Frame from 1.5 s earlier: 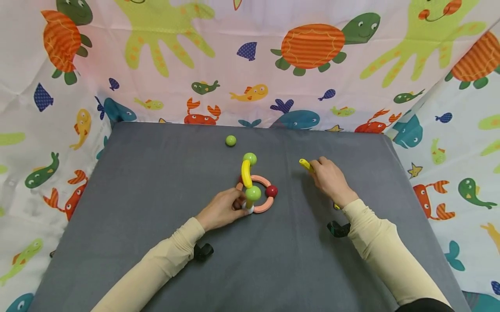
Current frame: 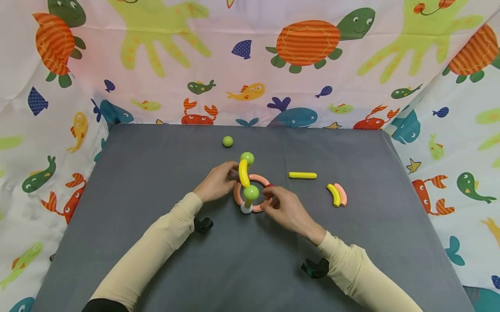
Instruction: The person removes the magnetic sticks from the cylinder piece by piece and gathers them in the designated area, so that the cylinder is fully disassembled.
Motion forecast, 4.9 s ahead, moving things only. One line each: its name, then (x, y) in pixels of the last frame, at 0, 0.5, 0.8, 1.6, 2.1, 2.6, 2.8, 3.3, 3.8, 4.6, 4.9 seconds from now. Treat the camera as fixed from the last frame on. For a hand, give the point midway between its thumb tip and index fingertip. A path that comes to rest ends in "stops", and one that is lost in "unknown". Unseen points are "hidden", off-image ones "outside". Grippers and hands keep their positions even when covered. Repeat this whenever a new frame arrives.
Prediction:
straight yellow stick: (248, 203) (248, 204) (249, 205) (268, 193) stops
curved yellow stick: (243, 173) (241, 175) (239, 177) (254, 182) (259, 183) (259, 183) (259, 183) (253, 191) hidden hidden hidden
green ball: (251, 193) (251, 195) (252, 196) (273, 182) (274, 182) (275, 183) (275, 183) (278, 180) stops
green ball: (247, 158) (244, 159) (238, 162) (234, 176) hidden hidden hidden hidden hidden (233, 172) (231, 176)
white ball: (246, 209) (246, 208) (247, 209) (266, 200) stops
red ball: (237, 179) hidden hidden (233, 198) stops
red ball: (269, 192) (269, 189) (265, 185) (253, 173) stops
curved pink stick: (237, 195) (236, 197) (233, 199) (251, 207) (251, 207) (251, 207) (251, 207) (251, 207) (251, 207) (251, 207) hidden
curved pink stick: (260, 207) (267, 197) (266, 196) (262, 181) stops
curved pink stick: (259, 179) (256, 178) (252, 178) (243, 176) stops
left hand: (241, 176) (245, 178) (242, 179) (225, 176) (264, 186) (264, 187) (263, 186) (255, 188) (246, 188) (248, 188) (264, 195)
right hand: (264, 199) (250, 211) (253, 214) (278, 191) (269, 182) stops

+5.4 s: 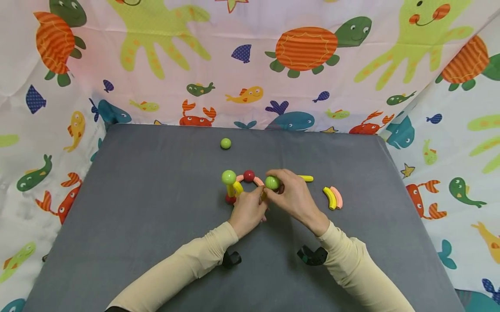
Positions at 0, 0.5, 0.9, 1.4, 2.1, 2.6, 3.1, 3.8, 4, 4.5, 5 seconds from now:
straight yellow stick: (230, 190) (230, 190) (230, 190) (230, 190) (232, 189) (239, 200) (245, 203) stops
straight yellow stick: (266, 195) (268, 190) (267, 190) (267, 190) (267, 193) (269, 183) (268, 178) stops
curved yellow stick: (238, 187) (238, 187) (238, 187) (238, 187) (239, 188) (248, 193) (255, 193) (259, 194) (276, 202) (321, 204) (323, 202)
green ball: (272, 183) (279, 170) (268, 168) (238, 142) stops
green ball: (229, 177) (229, 177) (229, 177) (229, 177) (230, 177) (237, 189) (245, 190) stops
white ball: hidden hidden hidden hidden (262, 202) (265, 193) stops
red ball: (230, 199) (230, 199) (230, 199) (230, 199) (233, 199) (241, 207) (244, 211) stops
red ball: (248, 176) (248, 176) (248, 176) (248, 176) (251, 176) (240, 178) (237, 182) stops
curved pink stick: hidden hidden hidden hidden (247, 208) (256, 207) stops
curved pink stick: (240, 178) (240, 178) (240, 178) (240, 178) (241, 178) (237, 186) (232, 194) stops
left hand: (270, 195) (271, 198) (271, 197) (271, 196) (231, 192) (242, 204) (241, 192) (257, 193) (256, 193) (257, 193) (250, 186)
right hand: (268, 183) (273, 170) (270, 164) (275, 165) (265, 201) (267, 193) (274, 190) (256, 195) (272, 192) (316, 189) (299, 191)

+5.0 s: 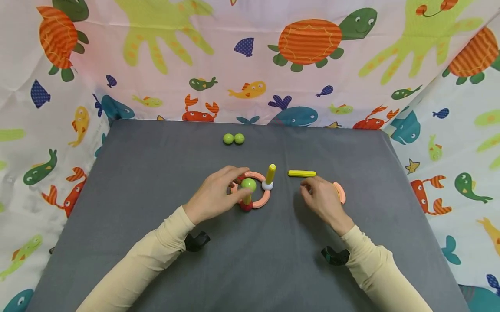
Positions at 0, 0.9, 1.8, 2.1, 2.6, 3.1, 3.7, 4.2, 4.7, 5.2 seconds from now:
straight yellow stick: (248, 198) (265, 191) (269, 186) (271, 185) (268, 185) (267, 185) (265, 188) (267, 186) (300, 183) (297, 179)
straight yellow stick: (270, 173) (252, 161) (248, 164) stops
green ball: (248, 185) (267, 180) (273, 181) (254, 153) (221, 149) stops
white ball: (267, 185) (252, 172) (249, 174) stops
red ball: (246, 206) (264, 198) (265, 197) (266, 197) (266, 197) (266, 197) hidden hidden (265, 197) (265, 197)
red ball: (240, 179) (235, 192) (237, 197) (238, 199) (238, 199) (238, 199) hidden hidden hidden hidden
curved pink stick: (263, 200) (260, 176) stops
curved pink stick: (255, 175) (239, 176) (237, 181) stops
curved pink stick: (234, 188) (249, 203) (256, 205) (256, 205) (256, 205) (256, 205) hidden hidden hidden hidden
left hand: (252, 181) (241, 193) (277, 180) (256, 155) (224, 149) (227, 150) (263, 199) (264, 198) (264, 199) (262, 196)
right hand: (302, 187) (266, 200) (270, 187) (268, 187) (266, 189) (265, 190) (264, 194) (267, 191) (306, 183) (304, 178)

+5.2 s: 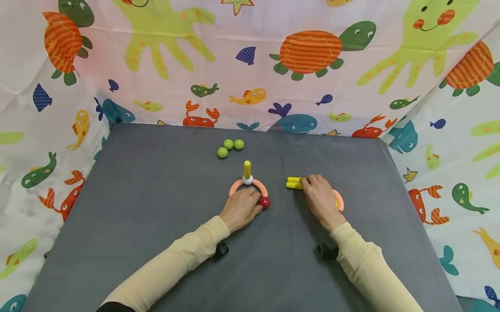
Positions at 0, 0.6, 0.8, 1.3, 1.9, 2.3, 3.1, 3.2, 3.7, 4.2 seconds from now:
straight yellow stick: (248, 169) (248, 169) (246, 173) (245, 196) (246, 196) (253, 190) (297, 191) stops
white ball: (248, 180) (248, 181) (247, 183) (243, 202) (242, 203) (244, 201) (244, 203) (244, 203) (242, 196) (240, 189)
red ball: (264, 203) (266, 201) (269, 199) (262, 180) (261, 180) (261, 180) (261, 180) (261, 180) (261, 180) (267, 183)
red ball: hidden (236, 204) (239, 209) (272, 206) hidden hidden (274, 206) (274, 206) (271, 206) (261, 211)
curved pink stick: (261, 187) (263, 187) (262, 187) (248, 185) (248, 185) (248, 185) (248, 185) (248, 185) (249, 183) (253, 181)
curved pink stick: (235, 186) (236, 191) (235, 195) (258, 212) (258, 213) (258, 213) (258, 213) (258, 213) (260, 212) hidden
curved pink stick: hidden (246, 212) (250, 215) (271, 185) (274, 188) (274, 188) (274, 188) (274, 188) (273, 187) (274, 192)
left hand: (261, 201) (249, 176) (248, 180) (247, 202) (245, 203) (248, 203) (248, 203) (248, 203) (258, 208) (257, 211)
right hand: (303, 184) (249, 216) (254, 215) (269, 193) (244, 201) (253, 194) (306, 190) (304, 190) (271, 205) (260, 212)

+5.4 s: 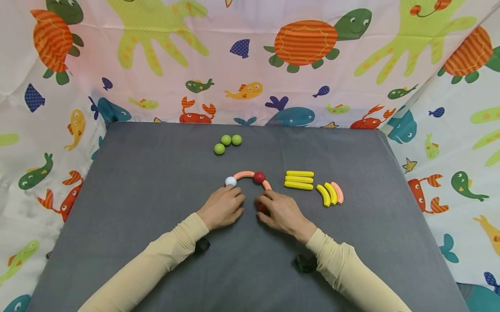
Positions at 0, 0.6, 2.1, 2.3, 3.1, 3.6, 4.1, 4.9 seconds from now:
white ball: (230, 182) (233, 181) hidden (243, 209) (240, 211) (242, 208) stops
red ball: (259, 178) (262, 181) (260, 182) (256, 183) (245, 180) (243, 177) (234, 182) (234, 182)
red ball: (260, 206) (260, 209) hidden hidden (267, 191) (269, 184) (262, 178) (262, 178)
curved pink stick: (244, 174) (247, 175) (245, 183) (244, 188) (237, 186) (235, 185) (230, 191) (233, 195)
curved pink stick: hidden (229, 193) (244, 206) (246, 207) (254, 212) (256, 212) (256, 207) (256, 198)
curved pink stick: (267, 186) (267, 189) (271, 188) (268, 188) (260, 180) (258, 174) (247, 174) (247, 174)
left hand: (245, 205) (261, 208) (242, 199) (245, 209) (243, 212) (247, 207) (250, 210) (259, 205)
right hand: (260, 205) (264, 204) (256, 207) (251, 209) (268, 193) (266, 186) (253, 212) (257, 199)

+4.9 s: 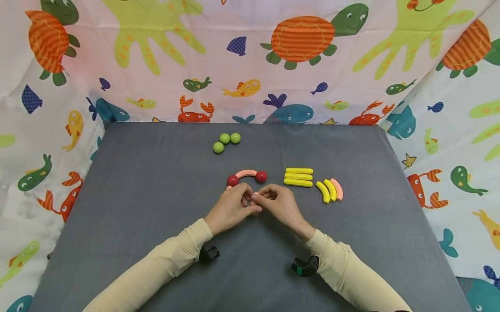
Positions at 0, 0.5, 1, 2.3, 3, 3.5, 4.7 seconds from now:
white ball: (245, 208) (244, 208) (244, 207) (270, 171) (244, 143) stops
red ball: (232, 180) (232, 180) (232, 180) (234, 191) (233, 191) (236, 190) (246, 207)
red ball: (261, 177) (261, 177) (261, 177) (257, 175) (257, 176) (258, 177) (242, 179)
curved pink stick: (229, 188) (229, 188) (229, 188) hidden (240, 213) (239, 206) (261, 206)
curved pink stick: (255, 196) (179, 170) hidden (164, 178) stops
curved pink stick: (246, 172) (246, 172) (246, 172) (242, 178) (242, 178) (244, 178) (237, 186)
left hand: (258, 203) (187, 166) (199, 173) (250, 215) (246, 208) (241, 193) (256, 206)
right hand: (257, 198) (269, 192) (245, 203) (268, 170) (262, 160) (247, 214) (261, 198)

